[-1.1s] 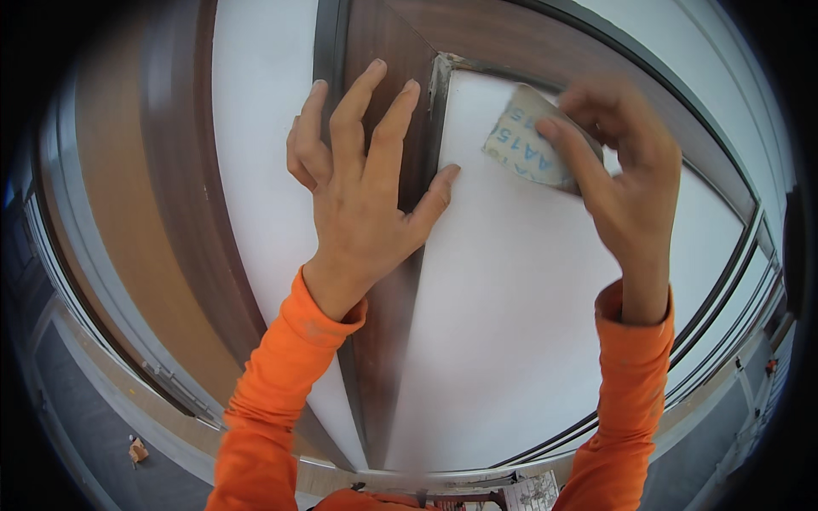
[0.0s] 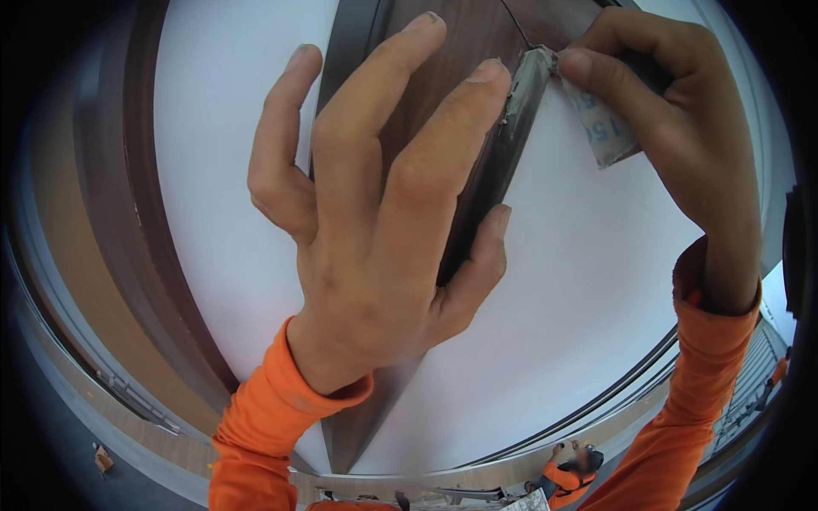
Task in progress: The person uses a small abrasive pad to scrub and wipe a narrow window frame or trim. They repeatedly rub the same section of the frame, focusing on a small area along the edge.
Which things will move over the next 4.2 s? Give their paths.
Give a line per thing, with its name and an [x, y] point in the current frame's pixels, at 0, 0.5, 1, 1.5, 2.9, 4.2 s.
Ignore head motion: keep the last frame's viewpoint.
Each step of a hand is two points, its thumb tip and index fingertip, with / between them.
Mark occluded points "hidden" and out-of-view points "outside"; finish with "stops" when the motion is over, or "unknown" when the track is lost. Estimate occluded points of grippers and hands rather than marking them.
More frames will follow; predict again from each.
folded gray sandpaper with blue lettering: [611, 110] [605, 114] [621, 100] [614, 108] [574, 409] hidden
left hand: [465, 205]/[478, 74] [453, 210]/[450, 62] [436, 209]/[405, 28] unknown
right hand: [589, 87]/[583, 79] [571, 92]/[564, 67] [599, 90]/[585, 69] [592, 105]/[586, 77] [560, 422]/[574, 392] outside/[554, 504]

